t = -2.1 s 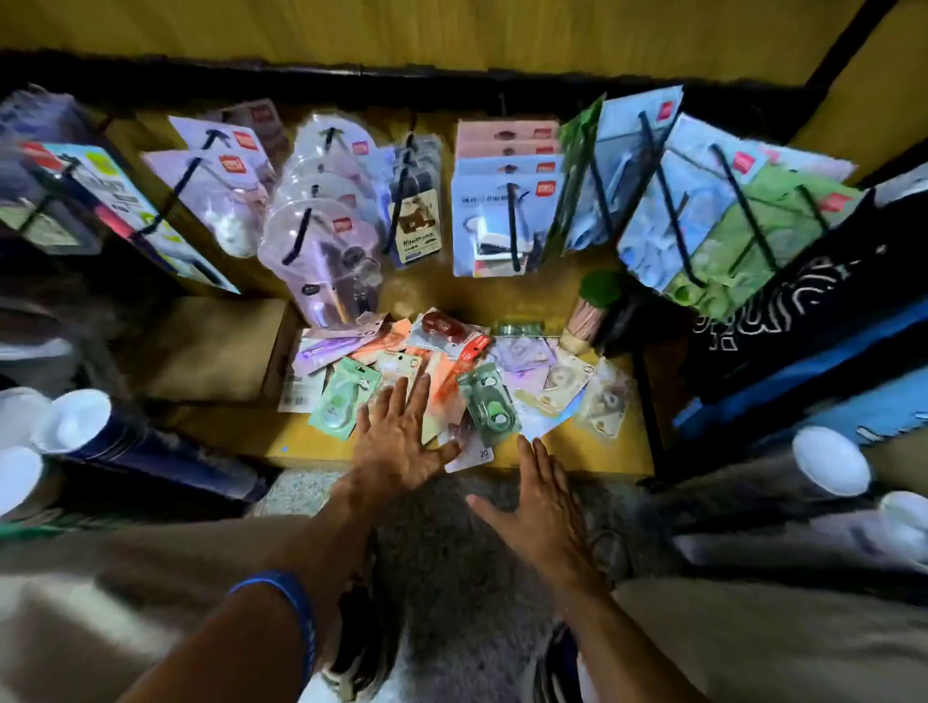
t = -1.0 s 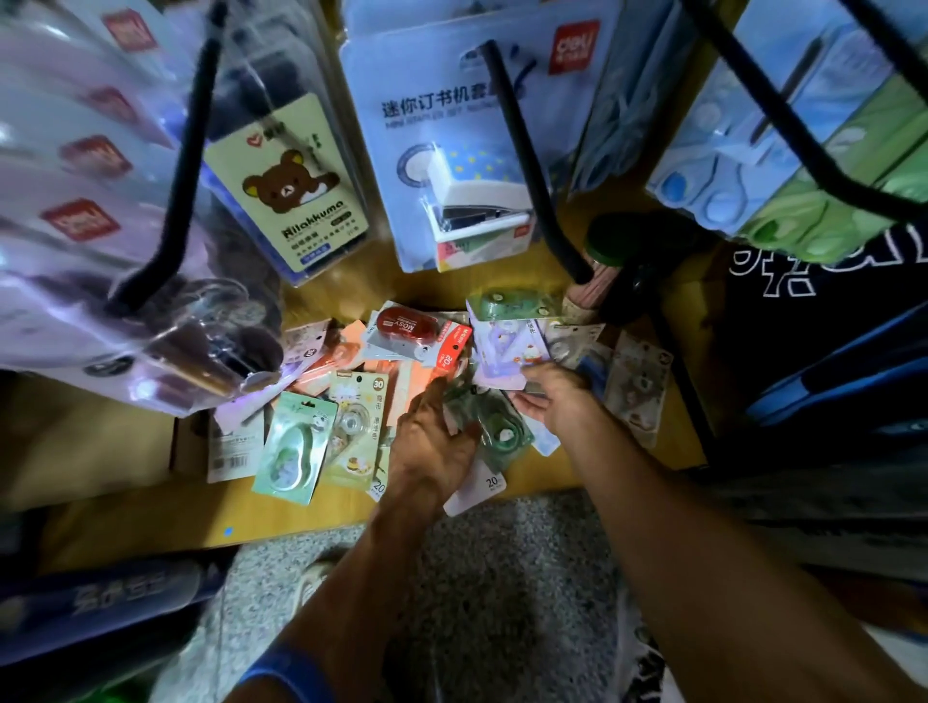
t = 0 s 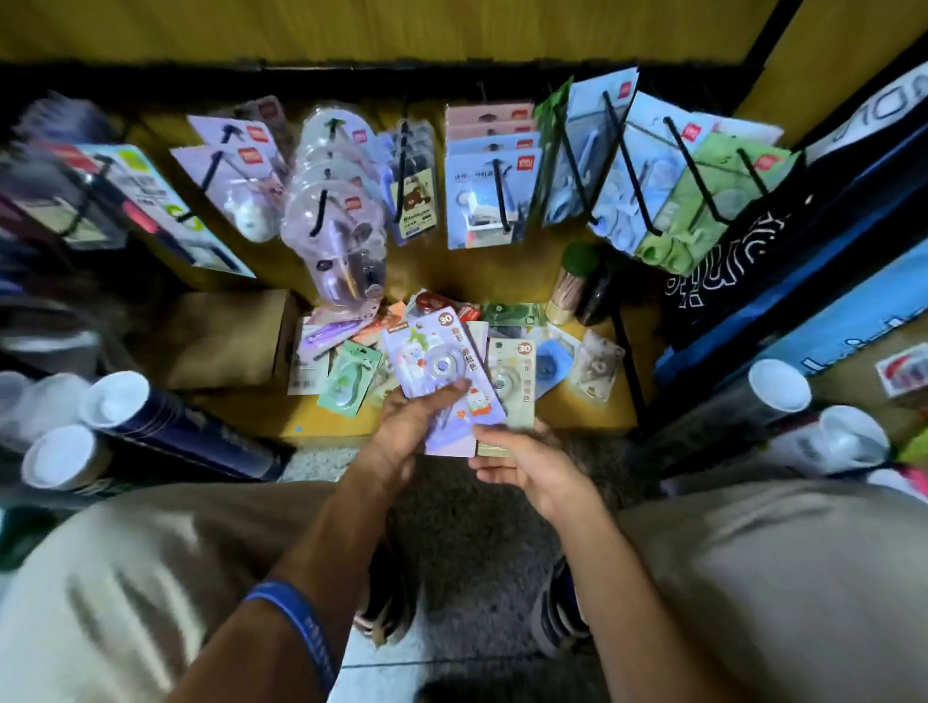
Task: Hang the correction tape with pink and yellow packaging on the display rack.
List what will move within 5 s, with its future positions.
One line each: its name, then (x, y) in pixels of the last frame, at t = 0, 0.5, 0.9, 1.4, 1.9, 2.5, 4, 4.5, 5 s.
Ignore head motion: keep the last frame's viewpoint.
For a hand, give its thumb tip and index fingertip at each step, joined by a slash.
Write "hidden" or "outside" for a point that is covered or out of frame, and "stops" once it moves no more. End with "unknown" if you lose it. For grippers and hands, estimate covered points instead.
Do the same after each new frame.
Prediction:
yellow cartoon correction tape pack: (508, 388) (625, 325) (784, 197) (904, 152) hidden hidden outside stops
lavender cartoon correction tape pack: (441, 371) (472, 310) (572, 180) (694, 112) outside outside outside hidden hidden
pink pack with purple correction tape: (473, 348) (533, 231) (571, 43) outside outside outside outside outside outside
left hand: (471, 390)/(463, 385) (510, 336)/(500, 298) (562, 234)/(480, 78) (651, 201)/(681, 126) (843, 52)/outside (817, 53)/outside (731, 63)/outside outside outside
right hand: (472, 432)/(476, 423) (629, 345)/(611, 331) (789, 227)/(774, 206) (883, 202)/(872, 176) outside outside outside outside outside

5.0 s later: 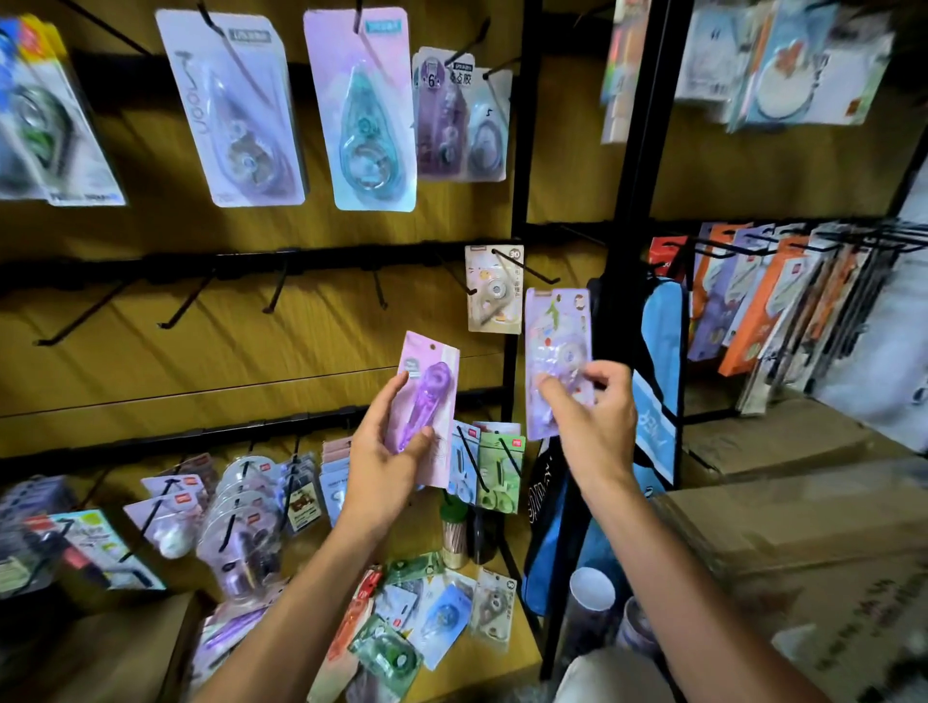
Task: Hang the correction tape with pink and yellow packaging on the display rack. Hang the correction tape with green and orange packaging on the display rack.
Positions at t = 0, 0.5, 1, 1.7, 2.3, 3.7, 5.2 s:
lavender cartoon correction tape pack: (558, 361) (569, 336) (528, 314) (491, 285) stops
pink pack with purple correction tape: (425, 406) (422, 407) (404, 388) (372, 356) (409, 392) (448, 321) hidden
left hand: (431, 433)/(412, 377) (429, 431)/(414, 389) (407, 412)/(396, 375) (377, 380)/(369, 349) (415, 424)/(392, 388) (371, 442)/(356, 394) (320, 691)/(306, 664)
right hand: (544, 376)/(581, 368) (558, 345)/(599, 341) (510, 321)/(551, 324) (472, 299)/(508, 299) (431, 379)/(434, 381) (456, 303)/(464, 300) (411, 641)/(413, 635)

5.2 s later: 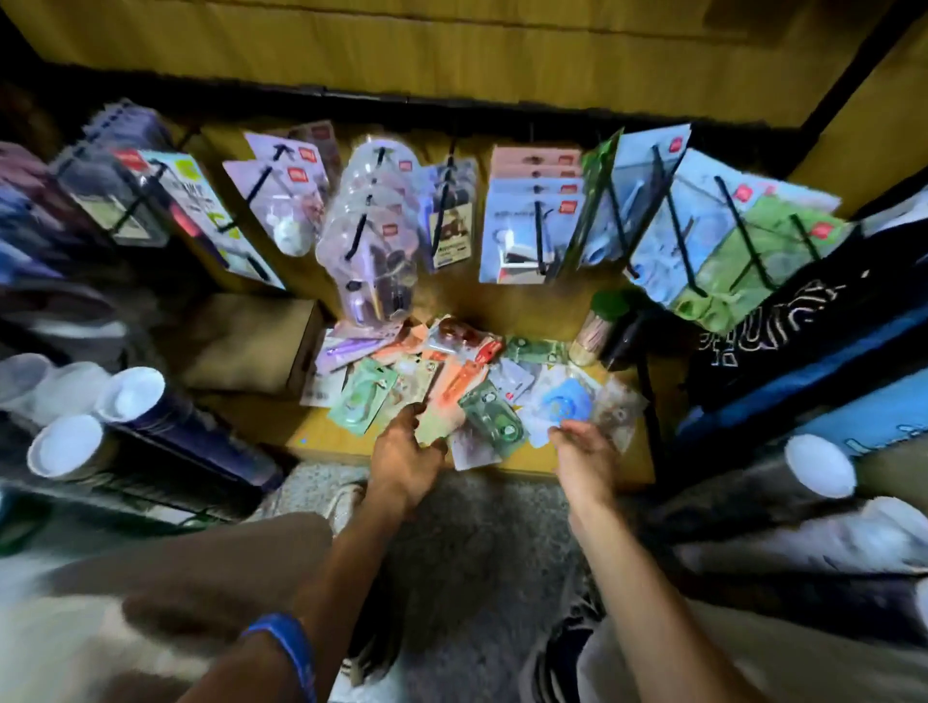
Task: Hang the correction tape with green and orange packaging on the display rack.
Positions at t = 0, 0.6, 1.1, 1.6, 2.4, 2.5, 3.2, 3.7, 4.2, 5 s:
dark green correction tape pack: (492, 416) (486, 414) (487, 418) (475, 398) (428, 390) (417, 391) (440, 400) (552, 432) (678, 213) (685, 29)
yellow cartoon correction tape pack: (410, 384) (414, 380) (412, 389) (424, 381) (397, 374) (386, 375) (400, 381) (505, 420) (645, 71) outside
orange correction tape pack: (457, 384) (457, 384) (457, 384) (457, 384) (465, 381) (462, 385) (499, 421) (613, 443) (780, 229) outside
left hand: (439, 446)/(425, 416) (428, 399)/(411, 406) (394, 397)/(397, 393) (425, 379)/(424, 395) (432, 409)/(422, 407) (426, 410)/(410, 408) (452, 426)/(433, 427) (560, 500)/(542, 445) (692, 309)/(626, 255) (664, 128)/(581, 94)
right hand: (539, 434)/(546, 431) (496, 444)/(513, 422) (486, 444)/(507, 431) (465, 412)/(483, 407) (446, 418)/(446, 405) (445, 414)/(448, 406) (492, 457)/(501, 436) (608, 524)/(607, 474) (803, 311)/(822, 265) outside

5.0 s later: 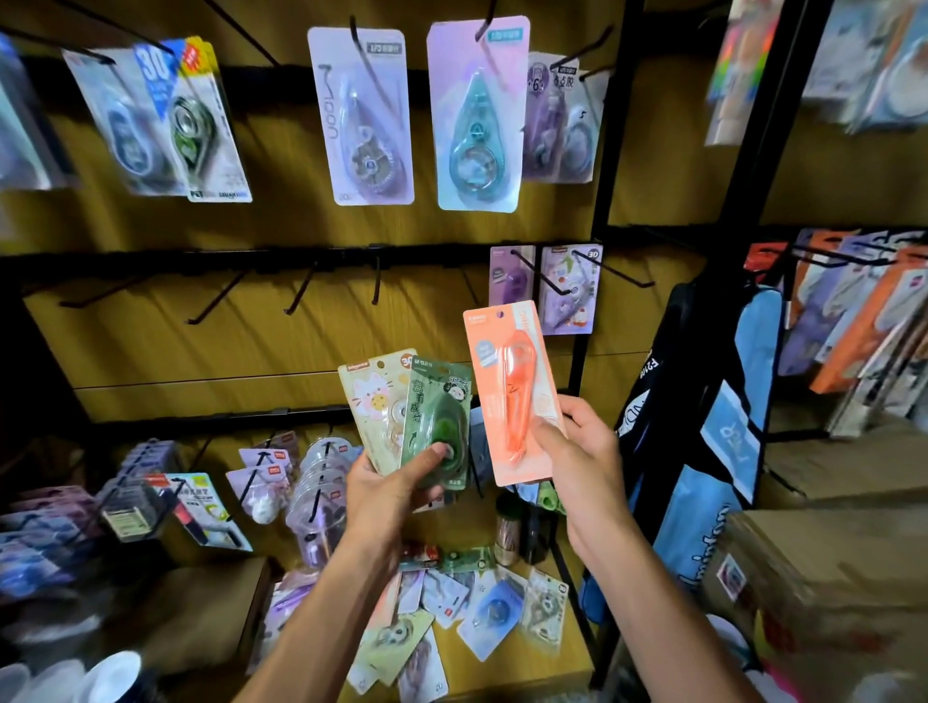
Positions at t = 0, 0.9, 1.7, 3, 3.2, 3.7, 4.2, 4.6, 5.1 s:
dark green correction tape pack: (438, 422) (418, 423) (404, 372) (394, 360) (389, 351) (388, 310) (385, 294) stops
yellow cartoon correction tape pack: (378, 406) (359, 406) (351, 354) (302, 411) (303, 408) (306, 396) (300, 379) (364, 405) (555, 386)
orange correction tape pack: (515, 391) (496, 381) (458, 299) stops
left hand: (442, 450)/(415, 435) (422, 447)/(395, 433) (405, 393)/(387, 380) (308, 413)/(319, 414) (308, 410)/(316, 411) (307, 401)/(315, 403) (307, 395)/(309, 391) (386, 451)/(389, 425) (550, 461)/(550, 418)
right hand: (534, 421)/(530, 403) (515, 408)/(513, 391) (463, 322)/(473, 316) (387, 369)/(390, 349) (379, 353)/(382, 342) (381, 312)/(390, 309) (380, 316)/(407, 314) (353, 418)/(386, 386) (518, 395)/(574, 349)

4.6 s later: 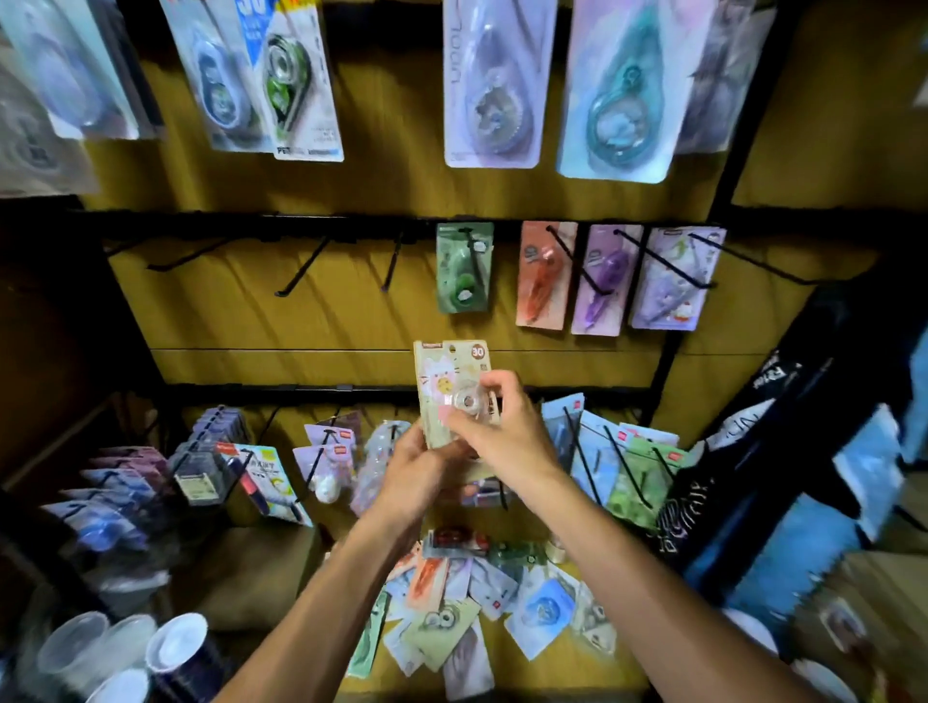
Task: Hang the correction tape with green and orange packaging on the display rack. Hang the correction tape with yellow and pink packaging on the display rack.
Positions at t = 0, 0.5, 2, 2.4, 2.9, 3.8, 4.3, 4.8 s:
yellow cartoon correction tape pack: (457, 399) (667, 395) (687, 286) (674, 280) (679, 285) stops
white pack with pink correction tape: (468, 665) (468, 665) (468, 665) (468, 665) (468, 665) (458, 661) (497, 688) (530, 685)
plain pale yellow correction tape pack: (441, 628) (441, 628) (441, 628) (441, 628) (441, 628) (443, 625) (464, 676) (483, 678)
white pack with pink correction tape: (402, 648) hidden hidden hidden hidden (403, 608) (448, 634) (457, 641)
left hand: (474, 450)/(479, 422) (677, 487)/(683, 437) (534, 431)/(517, 383) (517, 450)/(498, 408) (479, 653)/(458, 610) (438, 635)/(410, 625) (473, 688)/(437, 669) (477, 672)/(470, 669)
right hand: (444, 413)/(477, 378) (644, 405)/(713, 354) (661, 291)/(716, 257) (650, 308)/(717, 283) (563, 592)/(591, 574) (458, 665)/(463, 682) (466, 691)/(468, 681) (494, 695)/(495, 684)

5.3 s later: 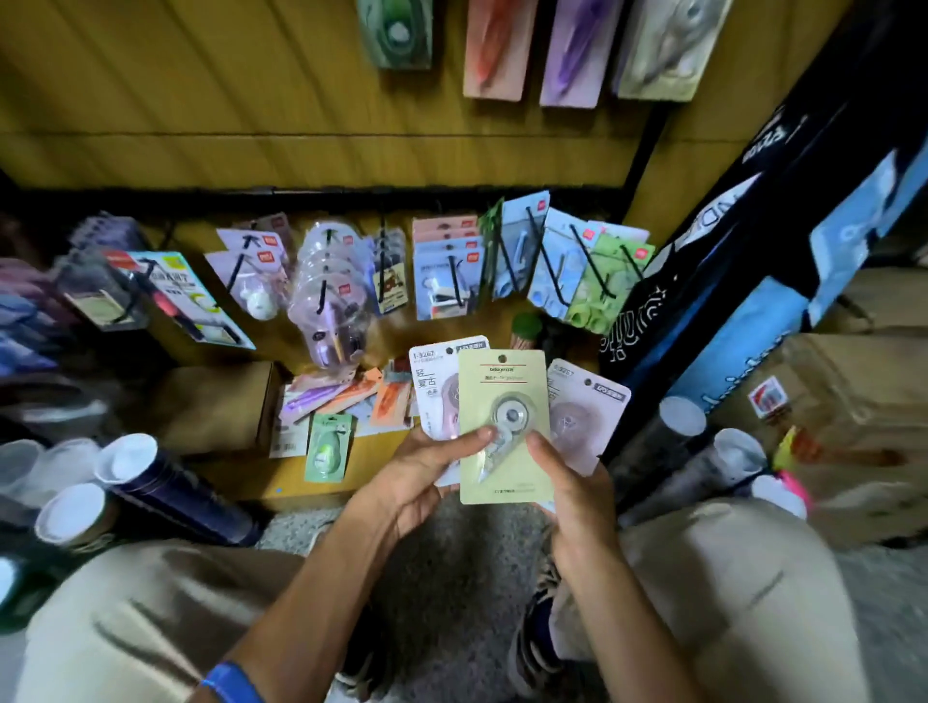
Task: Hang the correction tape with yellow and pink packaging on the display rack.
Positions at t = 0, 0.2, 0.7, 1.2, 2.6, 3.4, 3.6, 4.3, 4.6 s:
white pack with pink correction tape: (577, 425) (619, 363) (658, 189) (633, 158) (273, 43) outside outside outside outside
plain pale yellow correction tape pack: (503, 425) (518, 362) (426, 195) (499, 202) (244, 195) (223, 143) (227, 155) (249, 156) (227, 148)
white pack with pink correction tape: (439, 399) (435, 328) (307, 155) (396, 144) (111, 161) (102, 107) (109, 124) (102, 123) (60, 109)
left hand: (499, 451)/(498, 418) (516, 411)/(514, 365) (439, 225)/(424, 201) (505, 205)/(498, 219) (215, 218)/(206, 202) (189, 158)/(187, 149) (193, 174)/(191, 164) (205, 175)/(202, 165) (174, 166)/(173, 157)
right hand: (521, 440)/(540, 423) (558, 380)/(581, 359) (649, 195)/(658, 162) (637, 163)/(632, 144) (255, 55)/(265, 46) outside/(325, 12) (292, 3)/(350, 40) outside outside

